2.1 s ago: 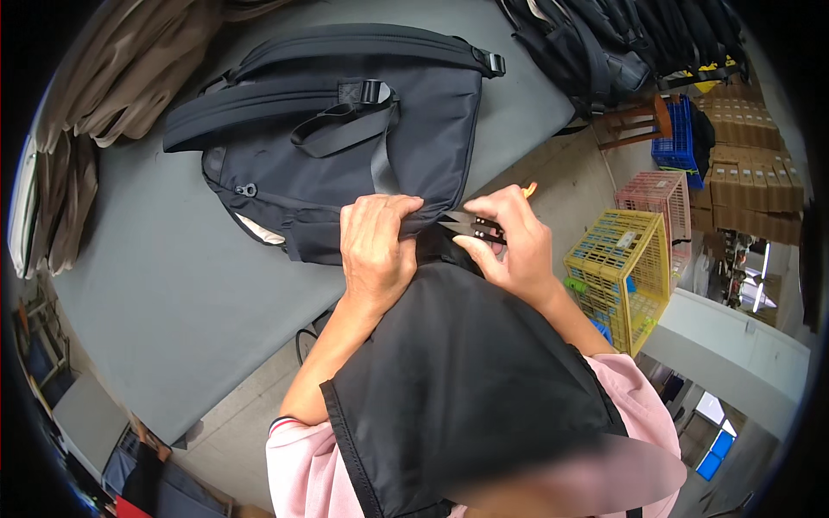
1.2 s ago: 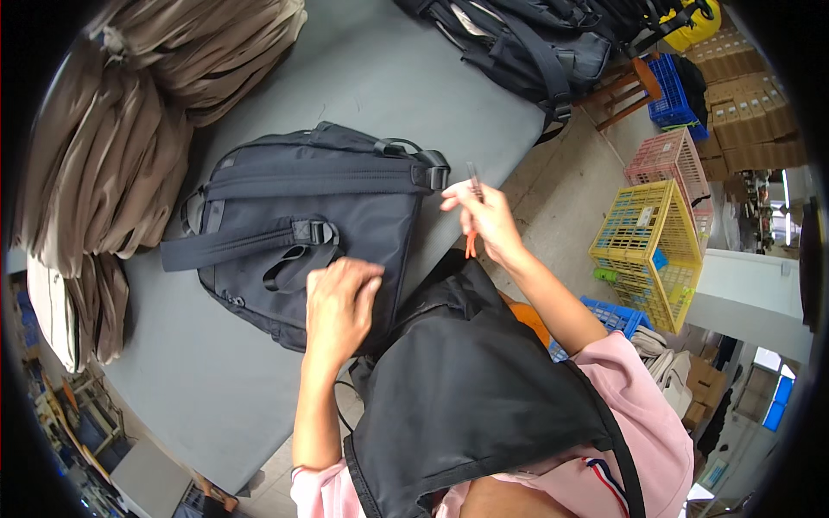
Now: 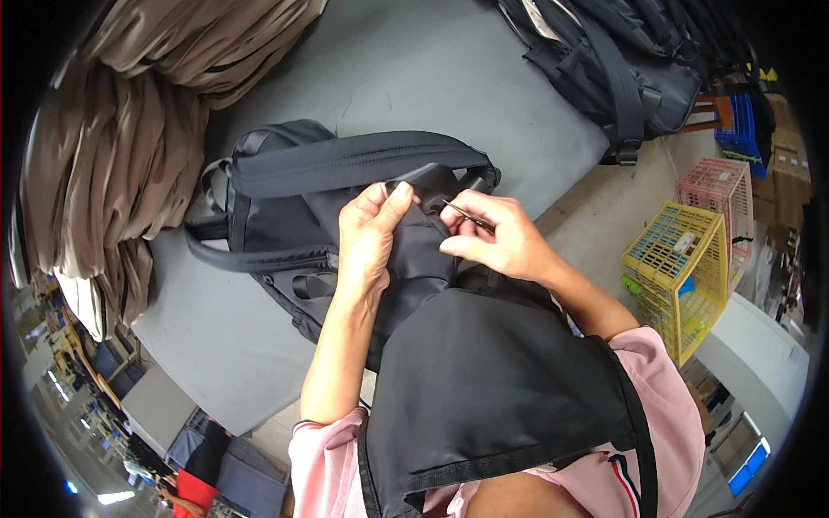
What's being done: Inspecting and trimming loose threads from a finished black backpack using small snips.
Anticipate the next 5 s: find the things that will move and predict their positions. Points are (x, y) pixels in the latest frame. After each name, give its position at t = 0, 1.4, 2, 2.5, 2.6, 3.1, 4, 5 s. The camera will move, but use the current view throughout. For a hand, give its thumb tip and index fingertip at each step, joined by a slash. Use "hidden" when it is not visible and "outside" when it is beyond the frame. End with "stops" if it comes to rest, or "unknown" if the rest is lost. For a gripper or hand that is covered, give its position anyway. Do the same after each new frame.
black backpack: (339, 233) (347, 230) (348, 227) (348, 224) (346, 226) (340, 231) (349, 240) (329, 293)
small thread snips with orange cord: (471, 218) (466, 183) (460, 175) (469, 180) (483, 187) (476, 196) (483, 212) (461, 293)
left hand: (407, 185)/(411, 193) (439, 244)/(440, 211) (439, 236)/(444, 212) (431, 223)/(432, 221) (430, 222)/(431, 221) (435, 219)/(433, 213) (444, 182)/(417, 185) (390, 257)/(394, 274)
right hand: (443, 242)/(448, 217) (447, 193)/(454, 181) (443, 188)/(454, 194) (451, 192)/(458, 196) (460, 201)/(464, 201) (464, 210)/(472, 208) (447, 235)/(461, 217) (477, 304)/(457, 270)

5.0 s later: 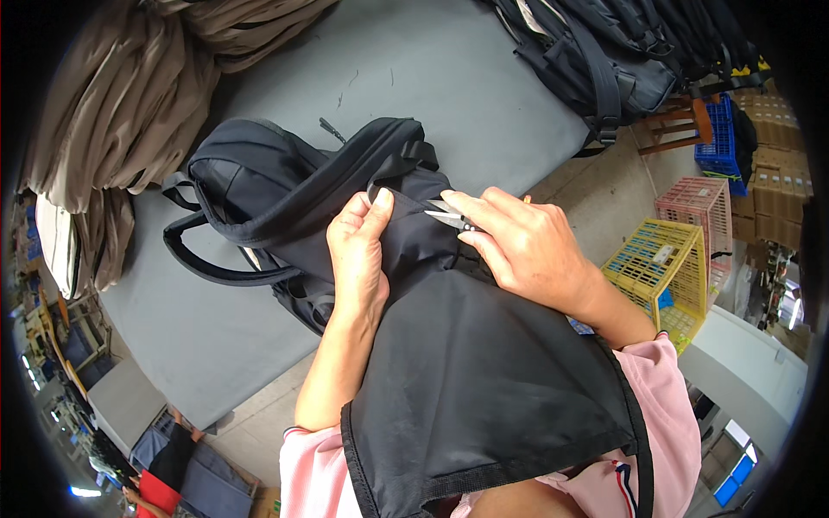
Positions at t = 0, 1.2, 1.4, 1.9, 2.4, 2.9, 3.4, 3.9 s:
black backpack: (321, 218) (322, 212) (323, 210) (324, 208) (324, 208) (325, 203) stops
small thread snips with orange cord: (459, 220) (456, 210) (457, 206) (463, 177) (431, 167) (433, 163) (463, 192) (478, 179)
left hand: (387, 188)/(389, 207) (387, 182)/(391, 197) (389, 180)/(392, 196) (389, 177)/(389, 198) (393, 176)/(393, 192) (392, 174)/(395, 187) (390, 170)/(390, 189) (393, 159)/(391, 175)
right hand: (474, 235)/(455, 193) (466, 223)/(453, 188) (472, 221)/(451, 185) (458, 198)/(452, 168) (426, 198)/(410, 169) (421, 182)/(438, 178) (466, 203)/(465, 177) (452, 198)/(449, 167)

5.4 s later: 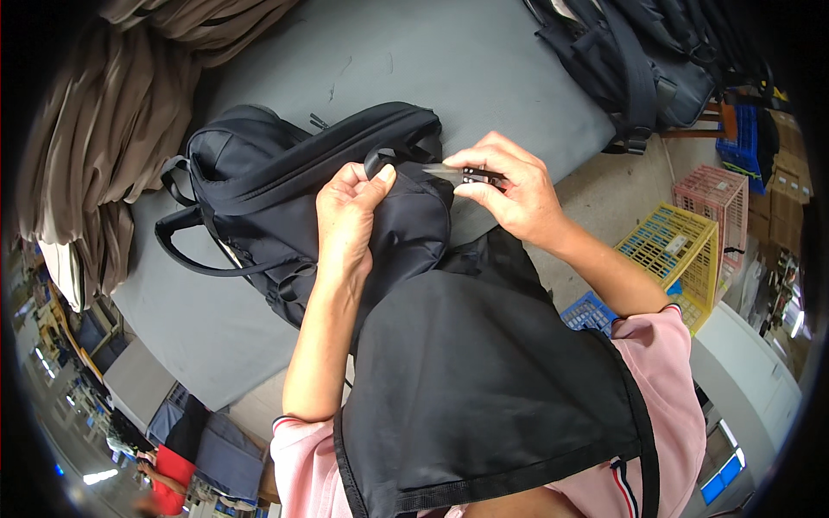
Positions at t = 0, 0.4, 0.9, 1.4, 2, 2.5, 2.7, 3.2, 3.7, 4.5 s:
black backpack: (317, 207) (319, 206) (317, 205) (317, 205) (317, 206) (314, 209) (315, 206) (314, 209) (313, 212) (301, 227)
small thread snips with orange cord: (466, 175) (420, 177) (467, 188) (459, 193) (431, 193) (473, 191) (460, 203) (458, 201) (436, 195) (415, 196)
left hand: (392, 167)/(380, 181) (394, 167)/(386, 176) (390, 167)/(381, 177) (391, 168)/(380, 179) (390, 168)/(381, 177) (389, 170)/(374, 186) (390, 168)/(379, 181) (392, 169)/(383, 180) (379, 170)/(346, 170) (361, 194)/(357, 196)
right hand: (464, 192)/(452, 168) (417, 202)/(418, 181) (472, 195)/(474, 177) (462, 203)/(459, 182) (426, 210)/(432, 181) (472, 194)/(478, 177) (459, 214)/(464, 193) (458, 208)/(461, 191) (416, 214)/(419, 197) (394, 220)/(398, 206)

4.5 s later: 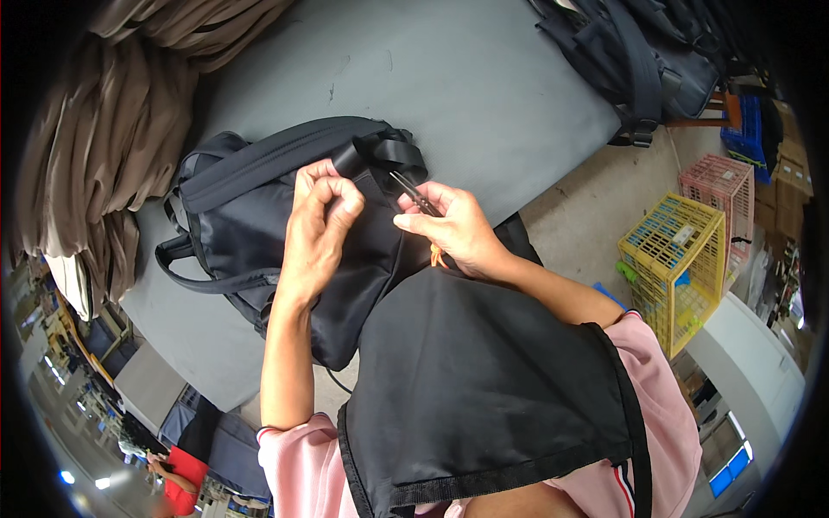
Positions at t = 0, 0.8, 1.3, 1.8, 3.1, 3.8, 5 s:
black backpack: (304, 233) (297, 236) (293, 242) (291, 245) (295, 242) (293, 251) (275, 293)
small thread snips with orange cord: (418, 198) (351, 288) (380, 233) (407, 225) (395, 232) (488, 179) (309, 194)
left hand: (363, 198)/(359, 201) (389, 233)/(372, 209) (392, 236)/(350, 181) (397, 238)/(336, 168) (396, 239)/(336, 167) (402, 287)/(389, 246) (391, 244)/(364, 267)
right hand: (397, 223)/(402, 208) (331, 288)/(326, 282) (368, 243)/(361, 227) (405, 233)/(404, 211) (405, 237)/(385, 219) (460, 190)/(465, 173) (304, 216)/(314, 217)

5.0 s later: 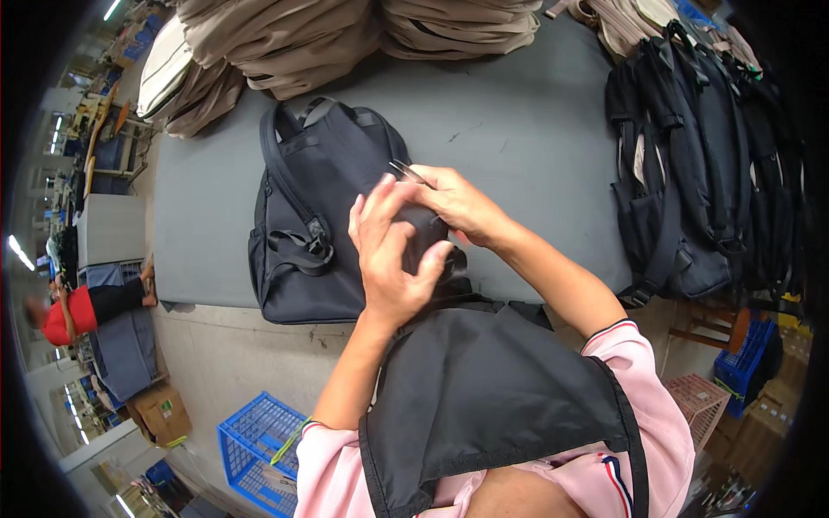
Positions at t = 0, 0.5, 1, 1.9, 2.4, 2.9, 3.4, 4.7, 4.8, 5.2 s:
black backpack: (339, 214) (350, 215) (353, 220) (353, 214) (356, 215) (355, 215) (357, 213) (350, 217) (350, 217) (356, 213)
small thread snips with orange cord: (412, 176) (472, 233) (464, 241) (470, 223) (464, 245) (460, 248) (466, 252) (450, 223) (449, 224) (481, 236)
left hand: (441, 241)/(413, 242) (443, 258)/(427, 227) (439, 272)/(429, 241) (439, 273)/(430, 237) (444, 274)/(433, 237) (444, 276)/(434, 239) (445, 276)/(434, 240) (445, 288)/(441, 262) (453, 284)/(433, 258) (427, 253)/(420, 230)
right hand: (402, 184)/(400, 193) (469, 243)/(471, 215) (480, 243)/(467, 225) (473, 243)/(464, 233) (473, 257)/(474, 232) (471, 258)/(471, 237) (469, 261)/(469, 241) (420, 229)/(422, 205) (423, 225)/(428, 195) (456, 233)/(461, 221)

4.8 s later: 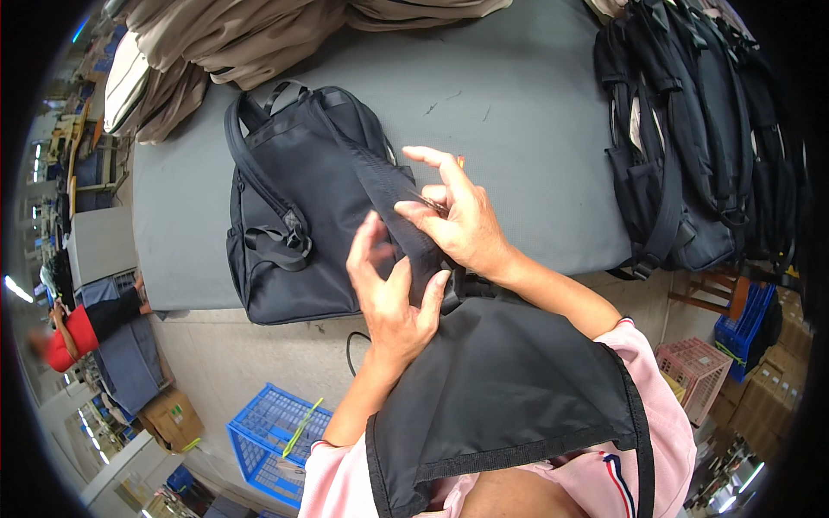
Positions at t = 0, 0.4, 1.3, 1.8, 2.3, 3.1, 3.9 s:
black backpack: (325, 207) (330, 204) (326, 205) (322, 203) (327, 203) (300, 217) (281, 207)
small thread snips with orange cord: (437, 206) (473, 218) (442, 223) (466, 211) (445, 201) (459, 196) (525, 140)
left hand: (445, 273)/(420, 246) (413, 243)/(404, 215) (429, 248)/(415, 216) (408, 228)/(376, 205) (355, 115)/(323, 99) (419, 194)/(407, 175) (479, 167)/(488, 168)
right hand: (407, 209)/(411, 175) (444, 216)/(449, 202) (448, 232)/(448, 210) (446, 225)/(456, 195) (420, 218)/(435, 221) (439, 229)/(441, 186) (503, 151)/(494, 145)

